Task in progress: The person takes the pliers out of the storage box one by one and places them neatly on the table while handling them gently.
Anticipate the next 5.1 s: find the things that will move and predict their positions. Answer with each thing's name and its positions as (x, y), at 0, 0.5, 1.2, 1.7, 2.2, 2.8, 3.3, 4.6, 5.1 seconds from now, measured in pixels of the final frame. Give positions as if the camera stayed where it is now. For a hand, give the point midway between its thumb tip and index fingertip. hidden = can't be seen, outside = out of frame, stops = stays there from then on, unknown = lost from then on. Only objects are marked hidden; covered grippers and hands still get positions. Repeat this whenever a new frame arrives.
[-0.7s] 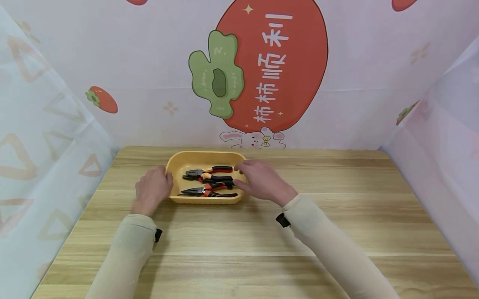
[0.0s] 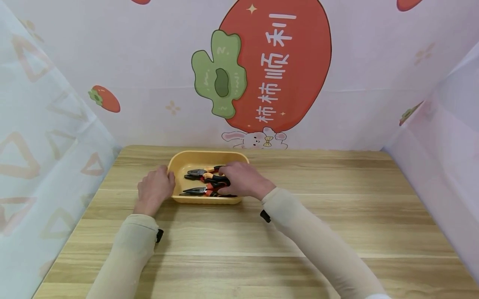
black and red needle-nose pliers: (209, 190) (209, 190) (212, 190) (213, 190) (211, 186) (217, 172) (236, 165) (276, 163) (277, 164)
right hand: (215, 185) (214, 191) (216, 191) (216, 191) (213, 186) (220, 176) (239, 170) (277, 173) (278, 174)

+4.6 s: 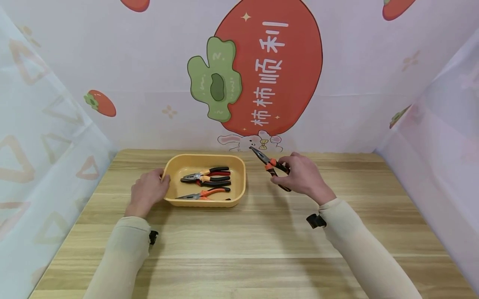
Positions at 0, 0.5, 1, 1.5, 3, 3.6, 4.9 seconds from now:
black and red needle-nose pliers: (271, 165) (273, 165) (271, 167) (268, 170) (267, 174) stops
right hand: (272, 175) (273, 176) (271, 178) (266, 181) stops

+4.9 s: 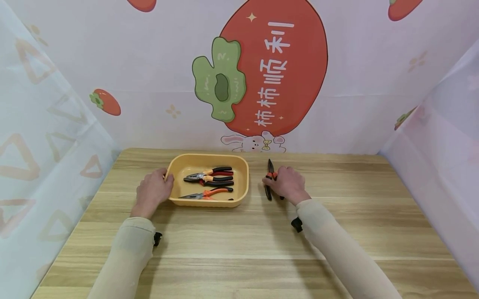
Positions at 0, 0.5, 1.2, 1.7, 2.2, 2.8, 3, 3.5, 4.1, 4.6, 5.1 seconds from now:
right hand: (268, 183) (265, 175) (250, 166) (237, 163) (223, 165) (212, 170) (211, 171) (208, 172) (206, 177) stops

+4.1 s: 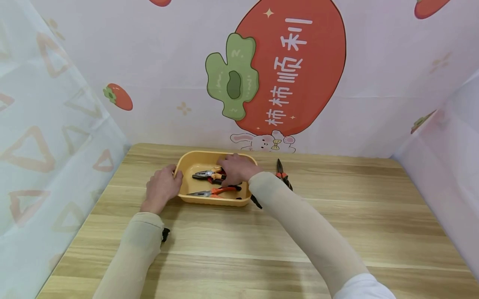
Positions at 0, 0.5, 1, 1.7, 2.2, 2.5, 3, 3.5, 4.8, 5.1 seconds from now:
orange and black combination pliers: (216, 174) (217, 174) (216, 174) (220, 176) (222, 180) (222, 179) (223, 175) (229, 172) (249, 168) (255, 168)
right hand: (215, 175) (215, 176) (217, 175) (222, 178) (222, 178) (222, 177) (226, 175) (231, 172) (253, 173) (259, 173)

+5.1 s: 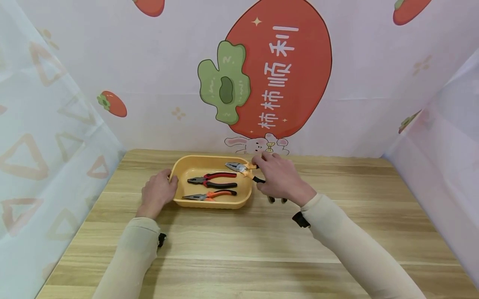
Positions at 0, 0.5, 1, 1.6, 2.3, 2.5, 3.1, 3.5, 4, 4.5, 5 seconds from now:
orange and black combination pliers: (249, 170) (262, 168) (281, 168) (292, 169) (299, 170) (301, 171) (302, 174) (301, 176) stops
right hand: (252, 175) (266, 174) (277, 174) (290, 176) (297, 178) (297, 179) (298, 184) (296, 186) (295, 187) (294, 190) (293, 191)

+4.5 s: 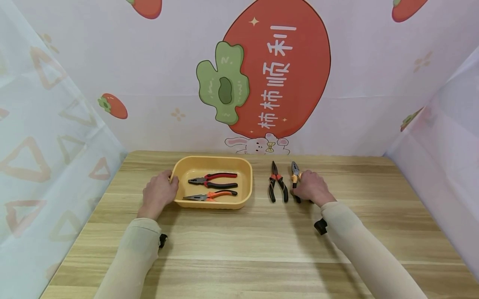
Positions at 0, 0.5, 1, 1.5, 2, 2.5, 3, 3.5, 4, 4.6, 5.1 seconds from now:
right hand: (294, 189) (293, 191) (293, 192) (295, 190) (295, 191) (294, 184) (283, 177) (262, 173) (243, 170) (229, 170) (223, 174)

